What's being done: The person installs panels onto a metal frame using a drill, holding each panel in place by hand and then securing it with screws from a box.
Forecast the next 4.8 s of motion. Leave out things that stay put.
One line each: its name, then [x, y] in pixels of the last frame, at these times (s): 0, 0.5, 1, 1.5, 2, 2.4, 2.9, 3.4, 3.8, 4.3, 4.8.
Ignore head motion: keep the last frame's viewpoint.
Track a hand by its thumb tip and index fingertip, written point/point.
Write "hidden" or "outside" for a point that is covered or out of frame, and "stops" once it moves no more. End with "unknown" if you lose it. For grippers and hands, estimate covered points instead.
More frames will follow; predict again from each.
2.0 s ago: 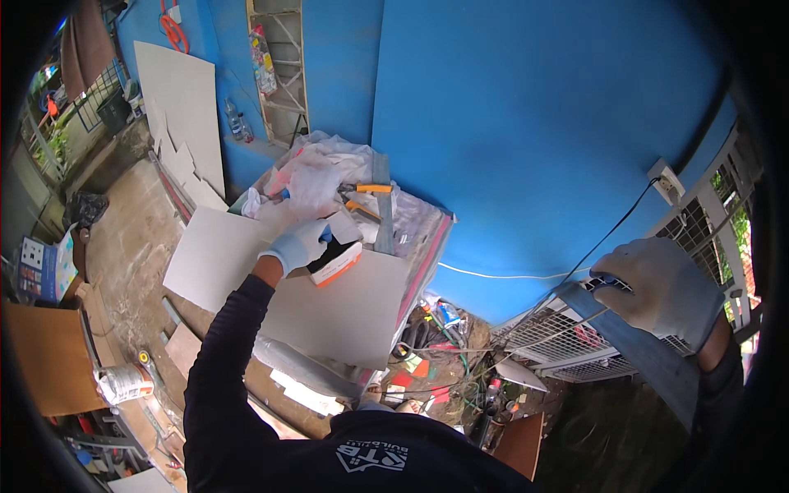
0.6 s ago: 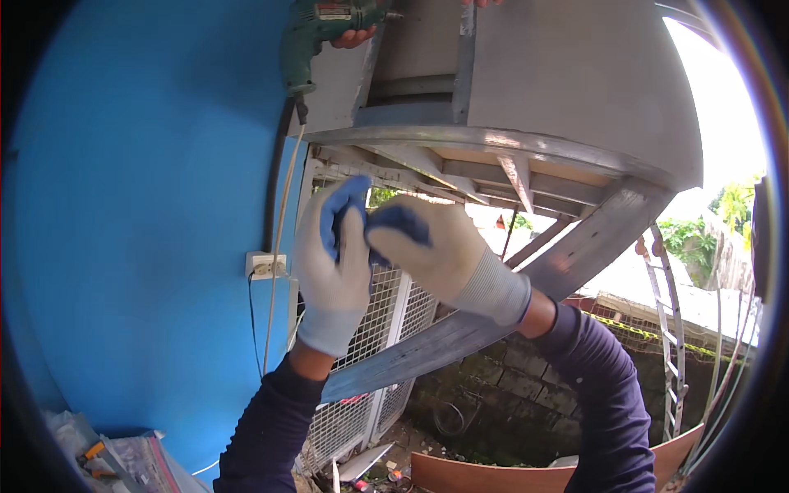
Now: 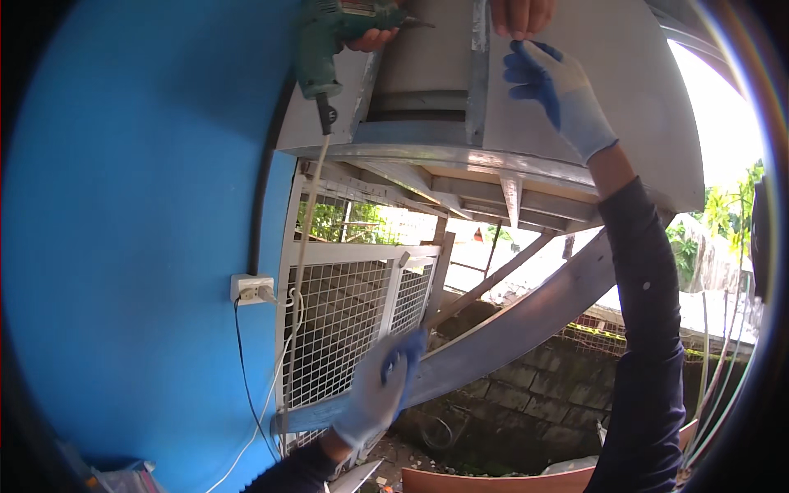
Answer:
left hand: [402, 356]/[410, 335] [368, 485]/[376, 483] outside outside outside outside outside outside outside outside outside
right hand: [524, 45]/[510, 50] [502, 30]/[501, 22] [504, 111]/[498, 80] [506, 145]/[491, 95] [510, 145]/[494, 92] [509, 146]/[492, 94] [506, 144]/[486, 93] [504, 143]/[484, 93] [508, 138]/[486, 93] [508, 133]/[487, 92] [517, 124]/[500, 84]

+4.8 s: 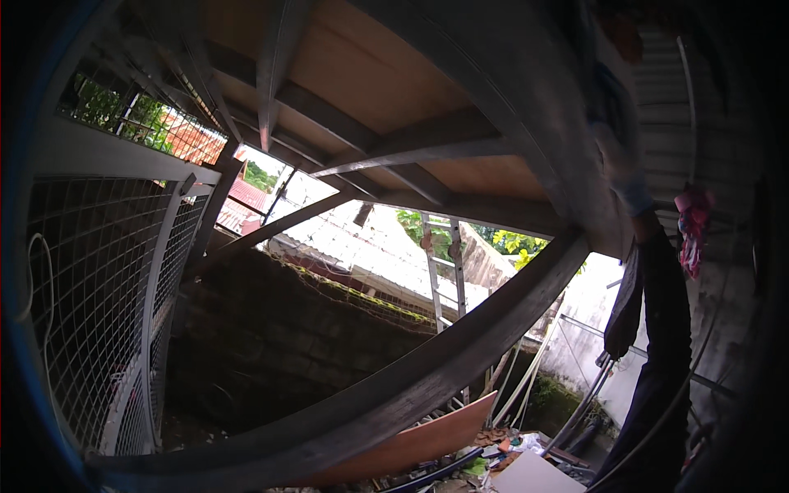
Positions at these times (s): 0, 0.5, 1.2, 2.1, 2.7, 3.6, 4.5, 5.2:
right hand: [595, 120]/[602, 75] [616, 93]/[609, 78] [616, 120]/[613, 106] [609, 170]/[622, 142] [598, 136]/[597, 108] [629, 139]/[616, 108] [617, 176]/[612, 167] [618, 175]/[618, 165]

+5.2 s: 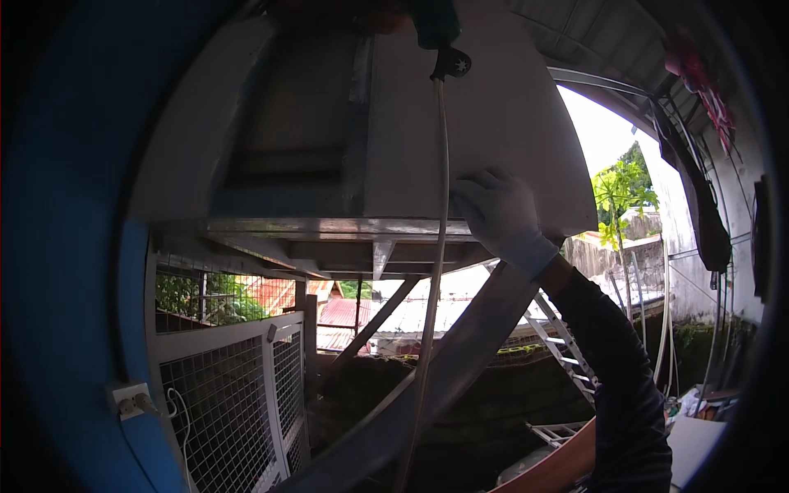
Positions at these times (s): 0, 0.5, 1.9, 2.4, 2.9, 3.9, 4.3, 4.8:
right hand: [463, 198]/[458, 190] [459, 203]/[455, 194] [462, 198]/[460, 192] [461, 203]/[460, 191] [445, 226]/[450, 191] stops

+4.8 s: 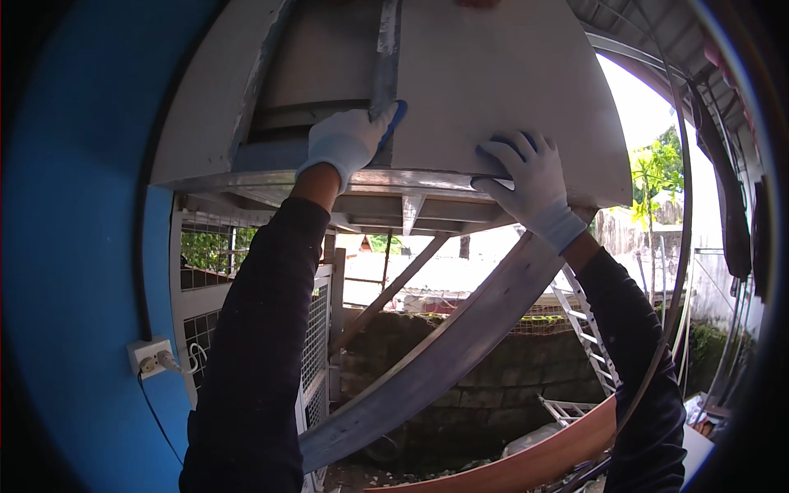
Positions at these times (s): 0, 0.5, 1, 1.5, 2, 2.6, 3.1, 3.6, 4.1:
left hand: [394, 111]/[366, 131] [396, 112]/[369, 131] [394, 118]/[370, 126] [357, 127]/[380, 104] [390, 113]/[366, 125] [389, 119]/[375, 118] [368, 124]/[387, 107] [363, 126]/[391, 104] [392, 109]/[368, 128]

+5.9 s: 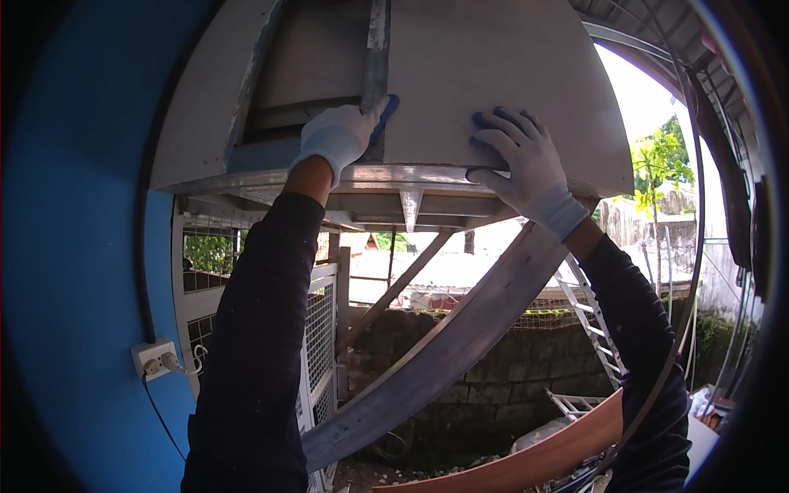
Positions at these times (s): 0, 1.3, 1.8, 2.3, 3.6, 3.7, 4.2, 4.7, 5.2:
left hand: [358, 121]/[382, 98] [380, 125]/[353, 134] [339, 204]/[338, 191] [187, 425]/[234, 395] unknown
right hand: [479, 170]/[482, 137] [478, 173]/[480, 132] [446, 91]/[460, 55] [466, 67]/[477, 41] [449, 74]/[458, 41] [457, 72]/[467, 41] [293, 119]/[297, 94] unknown

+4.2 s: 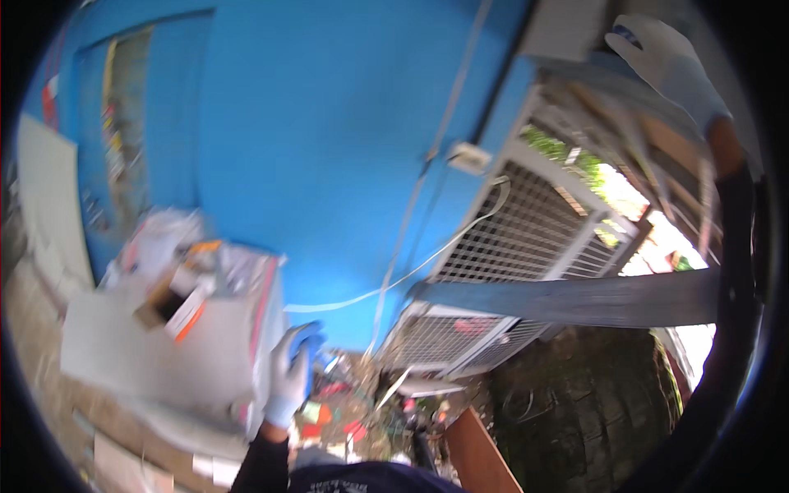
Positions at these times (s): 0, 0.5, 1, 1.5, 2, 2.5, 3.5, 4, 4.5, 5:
orange and white screw box: [176, 307] [176, 307] [176, 297] [174, 285] [180, 294] hidden hidden hidden hidden hidden
grey rectangular panel: [158, 352] [158, 352] [154, 345] [158, 366] [169, 389] [171, 262] [621, 21] [618, 5] stops
left hand: [309, 343]/[317, 327] [150, 371]/[145, 358] [183, 324]/[147, 287] [175, 299]/[142, 266] [124, 281]/[108, 248] [86, 376]/[84, 347] [571, 25]/[568, 27] [611, 54]/[595, 25] [610, 87]/[605, 49] [600, 67]/[593, 45]
right hand: [623, 36]/[627, 26] [254, 335]/[261, 330] [242, 341]/[250, 347] [221, 396]/[216, 401] [222, 407]/[211, 407] [309, 341]/[294, 333] [647, 171]/[639, 163] [666, 111]/[661, 111] [672, 76]/[671, 80] [663, 65]/[658, 69]

